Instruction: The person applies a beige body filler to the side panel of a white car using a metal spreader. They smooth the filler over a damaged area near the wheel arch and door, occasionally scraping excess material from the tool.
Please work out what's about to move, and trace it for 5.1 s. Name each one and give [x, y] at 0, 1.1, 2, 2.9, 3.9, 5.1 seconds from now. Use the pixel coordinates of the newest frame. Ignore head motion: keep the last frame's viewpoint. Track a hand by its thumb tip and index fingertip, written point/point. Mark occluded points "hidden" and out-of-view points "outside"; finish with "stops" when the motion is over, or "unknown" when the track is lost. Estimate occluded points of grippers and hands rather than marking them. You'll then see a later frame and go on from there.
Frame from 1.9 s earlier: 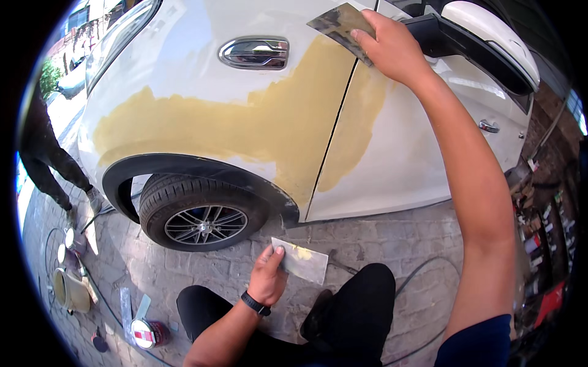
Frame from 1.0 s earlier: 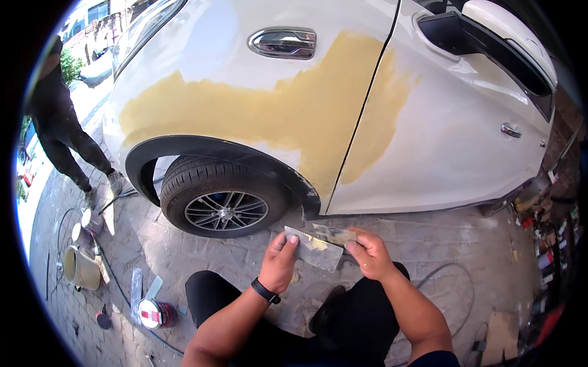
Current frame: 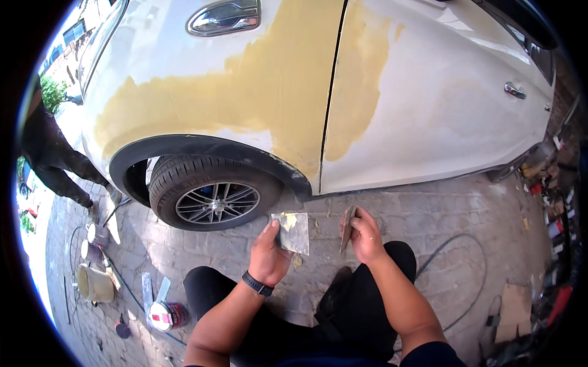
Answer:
dark filler-stained metal spreader: [346, 228] [368, 195] [400, 54] [408, 72] [388, 104] [394, 104]
silver rectangular metal spreader: [291, 233] [296, 236] [308, 244] stops
left hand: [276, 221]/[287, 217] [275, 228]/[285, 222] [287, 235]/[295, 231] stops
right hand: [351, 219]/[347, 216] [369, 186]/[367, 184] [394, 59]/[415, 51] [395, 73]/[418, 72] [379, 109]/[402, 103] [378, 108]/[399, 107]

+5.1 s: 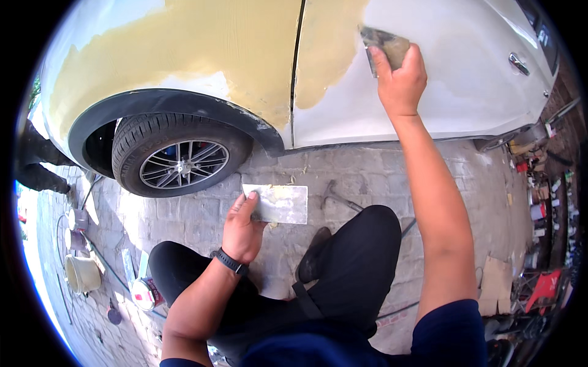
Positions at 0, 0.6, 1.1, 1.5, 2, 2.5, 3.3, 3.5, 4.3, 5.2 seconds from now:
dark filler-stained metal spreader: [384, 48] [387, 45] [339, 83] [335, 98] [436, 16] outside outside outside outside outside
right hand: [363, 51]/[390, 52] [368, 48]/[395, 53] [336, 90]/[357, 82] [335, 103]/[349, 95] [435, 10]/[444, 15] outside outside outside outside outside

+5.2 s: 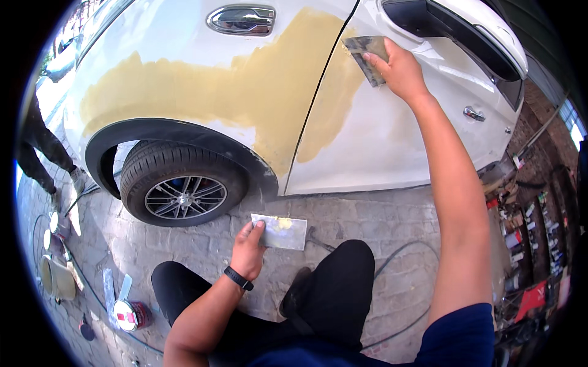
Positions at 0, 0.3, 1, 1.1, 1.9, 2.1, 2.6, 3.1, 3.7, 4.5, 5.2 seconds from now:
dark filler-stained metal spreader: [367, 57] [348, 109] [358, 78] [338, 149] [299, 229] [306, 210] [293, 215] [272, 229] [297, 215] [274, 231] [287, 234]
silver rectangular metal spreader: [280, 232] [282, 233] [275, 226] [280, 224] [273, 236] [248, 214] [268, 227] [259, 241] [268, 224] [255, 225] [271, 237]
left hand: [260, 222]/[267, 219] [262, 223]/[270, 221] [253, 216]/[262, 212] [258, 213]/[268, 211] [250, 221]/[260, 218] [230, 212]/[238, 209] [261, 234]/[264, 219] [260, 242]/[262, 226] [250, 227]/[265, 222] [248, 227]/[262, 223] [262, 232]/[276, 222]
right hand: [366, 54]/[380, 53] [351, 111]/[359, 98] [369, 73]/[360, 68] [350, 148]/[341, 143] [309, 212]/[300, 211] [317, 201]/[307, 195] [295, 211]/[292, 206] [275, 229]/[273, 222] [298, 211]/[296, 207] [276, 228]/[277, 222] [288, 226]/[277, 218]

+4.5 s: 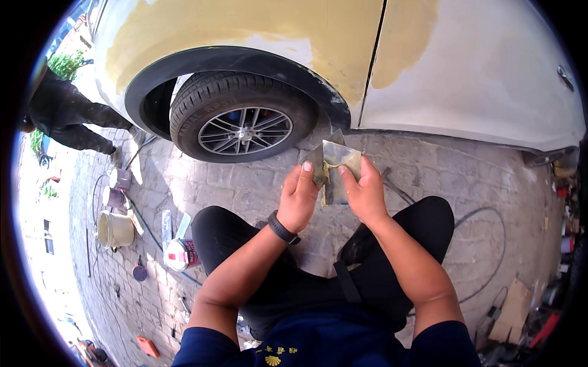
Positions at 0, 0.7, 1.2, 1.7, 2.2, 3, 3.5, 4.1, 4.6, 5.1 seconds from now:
dark filler-stained metal spreader: [340, 172] [353, 177] [370, 152] [330, 171] [390, 142] [372, 150] [377, 155] [352, 138] [326, 122] [327, 112]
silver rectangular metal spreader: [316, 162] [334, 179] [325, 170] [318, 192] [339, 186] [316, 158] [319, 162] [285, 144] [281, 149] [287, 147]
left hand: [307, 165]/[325, 160] [323, 172]/[342, 161] [328, 177]/[332, 161] [330, 195]/[337, 173] [333, 178]/[330, 181] [304, 159]/[312, 149] [311, 162]/[315, 149] [250, 141]/[264, 136] [245, 145]/[262, 141] [251, 142]/[265, 136]
right hand: [341, 167]/[344, 161] [356, 167]/[344, 156] [376, 146]/[373, 135] [333, 168]/[331, 162] [412, 141]/[403, 128] [380, 145]/[376, 139] [383, 143]/[381, 138] [363, 133]/[362, 128] [348, 117]/[338, 115] [351, 107]/[338, 107]

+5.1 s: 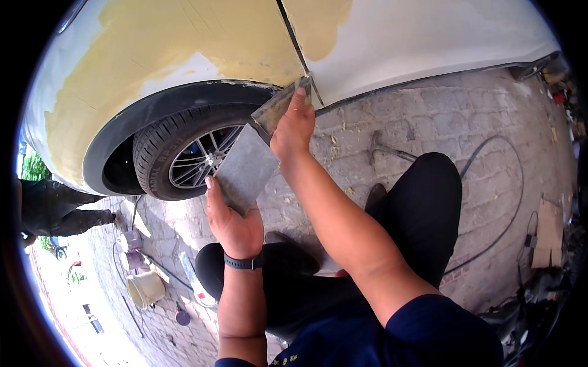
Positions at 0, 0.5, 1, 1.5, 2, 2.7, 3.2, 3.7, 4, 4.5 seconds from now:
dark filler-stained metal spreader: [280, 106] [281, 120] [318, 150] [313, 158] [359, 119] [380, 115] [380, 113] [378, 116] [376, 116] [363, 123]
silver rectangular metal spreader: [245, 169] [241, 169] [246, 168] [267, 174] [335, 134] [359, 127] [357, 124] [355, 127] [355, 130] [342, 137]
left hand: [205, 183]/[219, 167] [202, 183]/[216, 166] [207, 180]/[220, 166] [233, 185]/[259, 161] [303, 176]/[269, 122] [271, 9]/outside [267, 126]/[269, 73] outside [288, 180]/[297, 143] [271, 136]/[284, 93]
right hand: [303, 90]/[291, 95] [303, 100]/[287, 97] [330, 130]/[318, 139] [308, 137]/[301, 137] [368, 96]/[355, 89] [398, 90]/[378, 83] [399, 88]/[380, 79] [393, 90]/[377, 81] [391, 93]/[375, 86] [375, 98]/[362, 91]

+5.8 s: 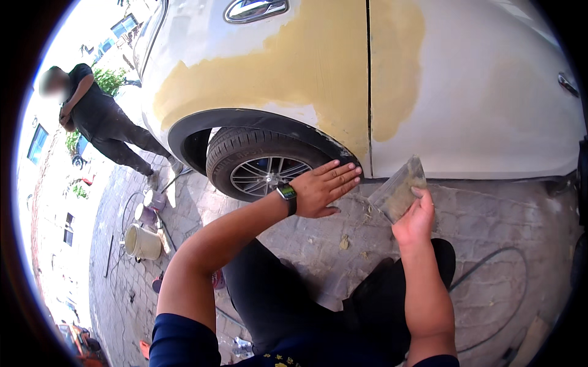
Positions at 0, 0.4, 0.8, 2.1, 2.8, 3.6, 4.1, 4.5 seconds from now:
dark filler-stained metal spreader: [400, 191] [366, 195] [381, 192] [359, 221] [367, 204] [372, 199] [332, 198] [333, 221]
silver rectangular metal spreader: [382, 195] [351, 199] [332, 198] [348, 219] [338, 219] [338, 215] [340, 212] [323, 229]
left hand: [338, 209]/[357, 175] [338, 207]/[356, 190] [311, 200]/[329, 207] [338, 207]/[353, 204] [330, 209]/[342, 207] [335, 213]/[343, 204] [314, 213]/[322, 201] [323, 228]/[326, 225]
right hand: [416, 186]/[407, 171] [376, 194]/[372, 182] [391, 188]/[390, 180] [365, 210]/[353, 203] [369, 197]/[368, 194] [379, 190]/[374, 186] [441, 191]/[446, 209] [414, 246]/[422, 237]

